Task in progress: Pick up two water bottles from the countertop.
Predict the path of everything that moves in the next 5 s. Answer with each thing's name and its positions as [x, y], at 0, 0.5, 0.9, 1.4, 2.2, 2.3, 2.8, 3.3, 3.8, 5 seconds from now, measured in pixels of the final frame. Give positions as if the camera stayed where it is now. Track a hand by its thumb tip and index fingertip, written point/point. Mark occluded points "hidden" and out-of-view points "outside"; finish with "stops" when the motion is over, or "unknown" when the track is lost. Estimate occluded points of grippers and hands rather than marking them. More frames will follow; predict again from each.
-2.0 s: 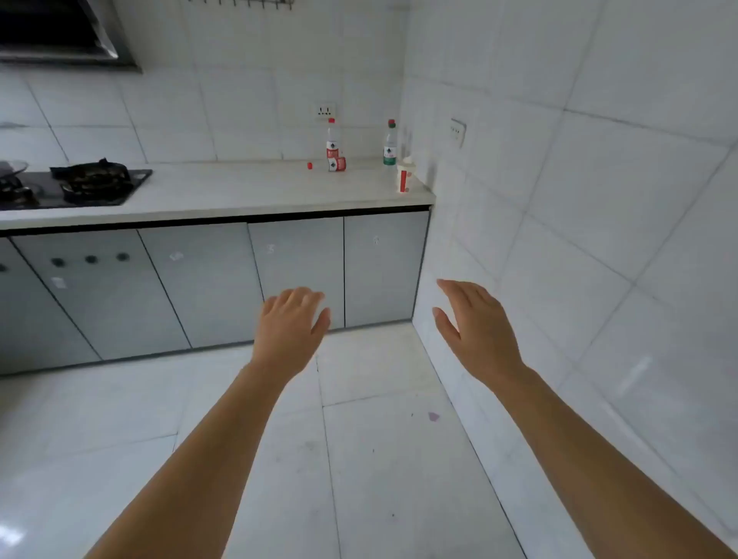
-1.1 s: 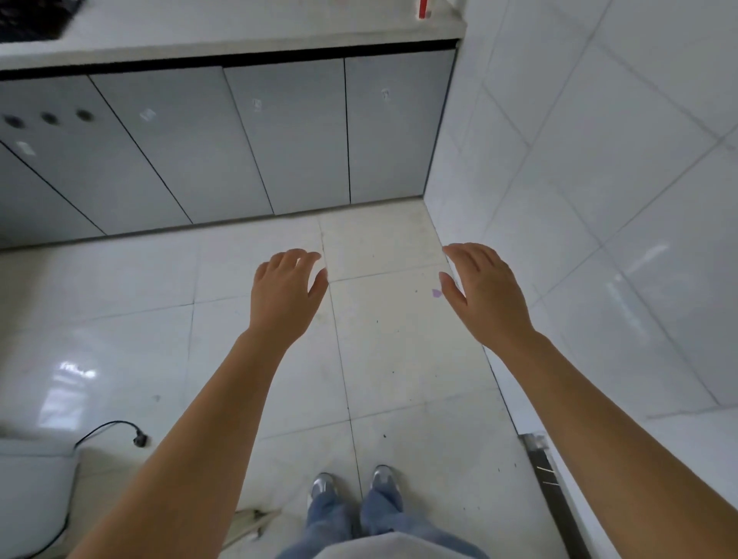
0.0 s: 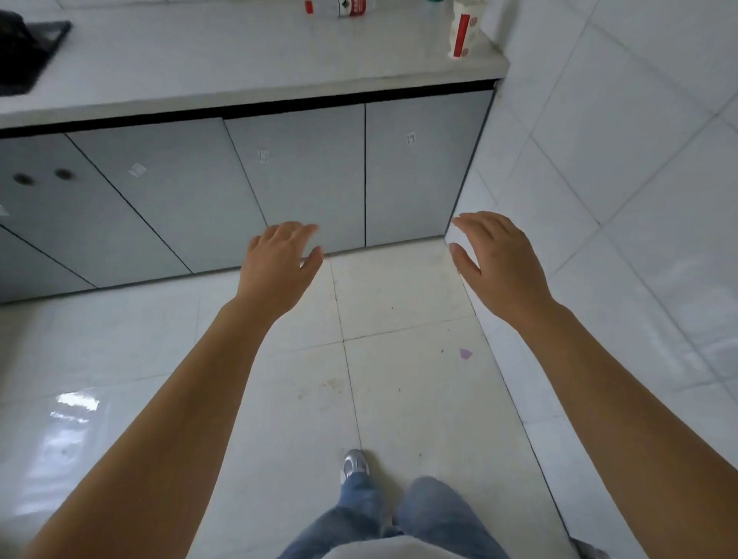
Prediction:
red-capped water bottle: [340, 7] [340, 7] [340, 7] [340, 7] [340, 7] [340, 7] [340, 7] [344, 5] outside outside
left hand: [317, 247]/[312, 227] [337, 143]/[333, 131] [360, 63]/[354, 53] [345, 2]/outside outside outside [353, 7]/outside [359, 10]/outside outside outside
right hand: [455, 242]/[458, 224] [439, 124]/[444, 119] [440, 46]/[446, 47] [418, 6]/outside outside outside outside outside outside outside

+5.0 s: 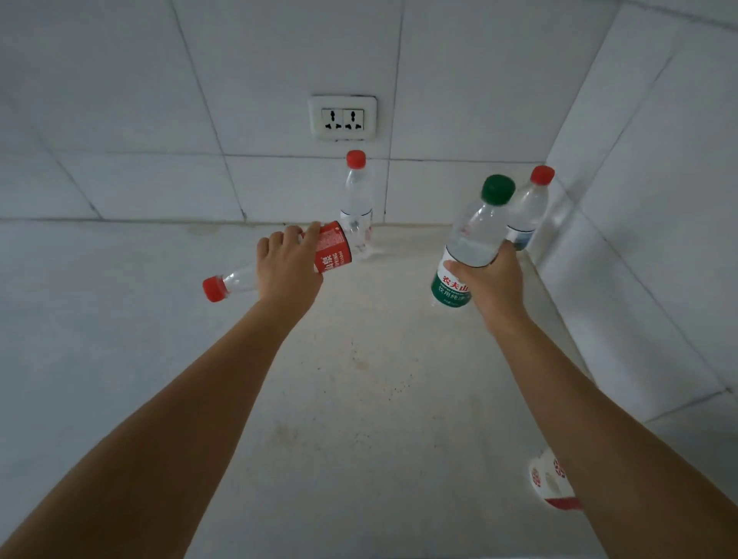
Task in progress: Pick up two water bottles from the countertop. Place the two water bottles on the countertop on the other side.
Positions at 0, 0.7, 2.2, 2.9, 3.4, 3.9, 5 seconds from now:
red-capped water bottle: [288, 262] outside hidden hidden hidden hidden hidden
green-capped water bottle: [470, 246] [172, 331] outside outside outside outside hidden
left hand: [317, 267]/[313, 219] [5, 442]/outside unknown
right hand: [444, 260]/[478, 238] [152, 374]/[184, 320] outside outside outside outside unknown

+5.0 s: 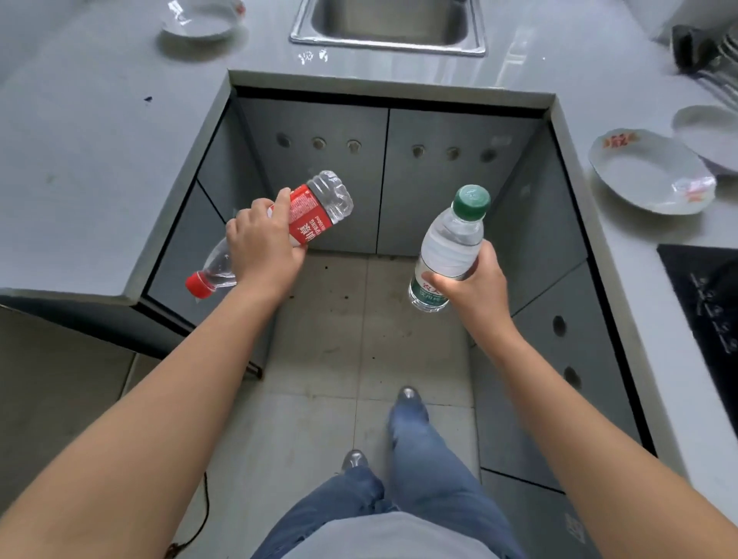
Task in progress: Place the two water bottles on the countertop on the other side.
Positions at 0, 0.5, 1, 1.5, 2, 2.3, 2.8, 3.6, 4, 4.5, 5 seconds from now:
red-capped water bottle: [272, 234] [278, 137] [194, 80] [57, 71] outside outside outside outside outside outside outside
green-capped water bottle: [446, 251] [412, 130] [331, 73] [200, 17] [63, 14] outside outside outside stops
left hand: [299, 240]/[280, 189] [301, 144]/[275, 99] [222, 81]/[179, 33] [94, 70]/[31, 27] outside outside outside outside outside outside outside
right hand: [423, 273]/[453, 240] [400, 147]/[415, 120] [324, 90]/[330, 62] [197, 37]/[200, 7] [62, 33]/[58, 4] [1, 44]/outside outside outside outside [15, 144]/outside [16, 146]/outside

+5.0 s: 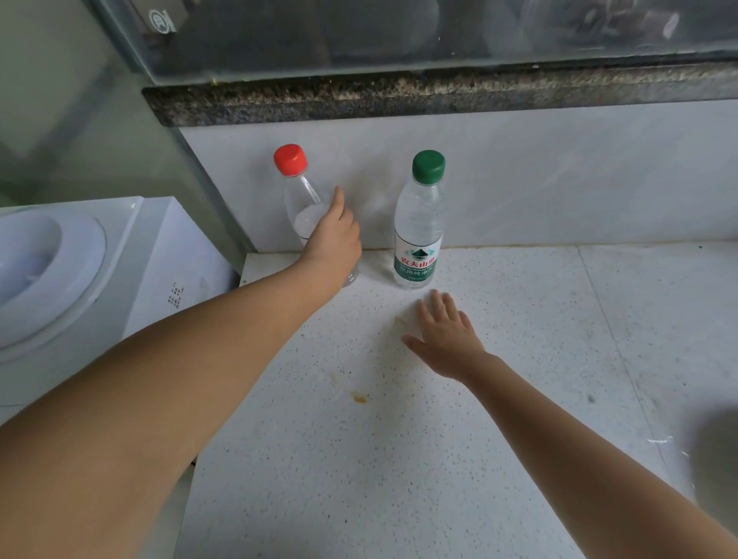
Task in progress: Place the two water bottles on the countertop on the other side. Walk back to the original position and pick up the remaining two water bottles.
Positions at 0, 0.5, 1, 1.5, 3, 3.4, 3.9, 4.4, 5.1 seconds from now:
left hand: [334, 254]/[346, 229] [344, 253]/[345, 238] [342, 255]/[354, 244] [338, 288]/[325, 273] unknown
right hand: [404, 333]/[422, 293] [403, 336]/[422, 293] [412, 333]/[422, 298] [446, 322]/[450, 301] outside outside outside outside outside

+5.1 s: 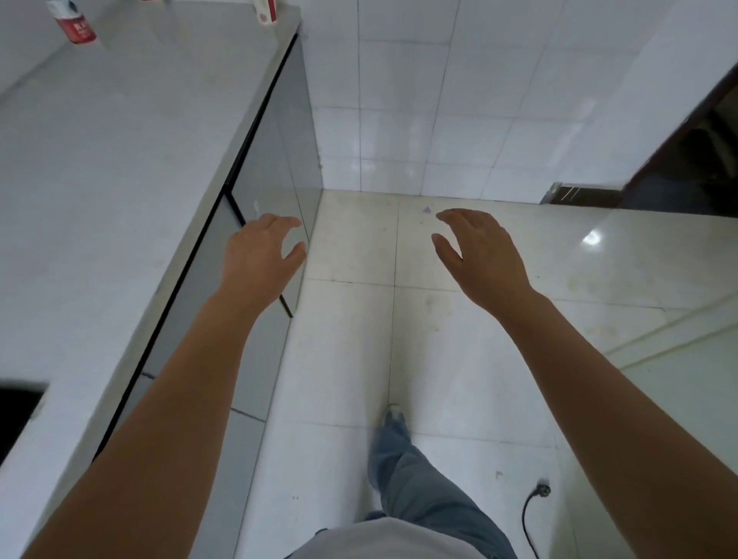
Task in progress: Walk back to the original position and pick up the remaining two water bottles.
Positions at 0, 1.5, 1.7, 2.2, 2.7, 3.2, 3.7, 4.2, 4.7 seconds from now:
left hand: [299, 242]/[295, 221] [283, 11]/[278, 4] outside outside outside outside [158, 7]/[131, 4] [165, 44]/[139, 44] [164, 42]/[141, 45]
right hand: [439, 237]/[442, 221] [350, 2]/outside outside outside outside outside outside outside outside

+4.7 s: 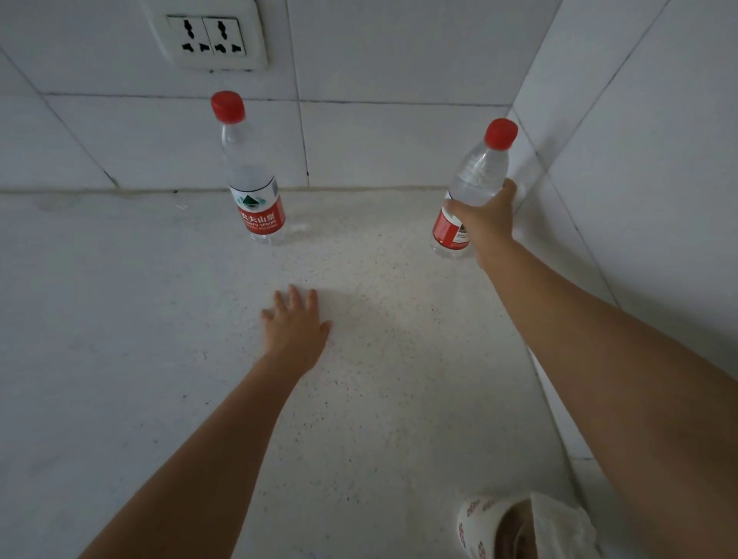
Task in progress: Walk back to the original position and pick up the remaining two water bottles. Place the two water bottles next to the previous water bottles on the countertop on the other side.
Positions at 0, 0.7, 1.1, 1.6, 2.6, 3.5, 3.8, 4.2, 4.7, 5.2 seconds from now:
red-capped water bottle: [473, 191] [449, 209] [419, 188] [413, 197] [366, 223] outside outside hidden hidden hidden
red-capped water bottle: [251, 173] [251, 173] [251, 173] [256, 170] [201, 196] outside hidden hidden hidden hidden
left hand: [329, 317]/[309, 284] [328, 319]/[301, 283] [290, 303]/[275, 276] [279, 201]/[239, 183] [231, 231]/[178, 212] outside unknown
right hand: [445, 201]/[492, 183] [419, 219]/[463, 191] [385, 199]/[425, 171] [379, 204]/[422, 174] [335, 248]/[368, 210] outside unknown

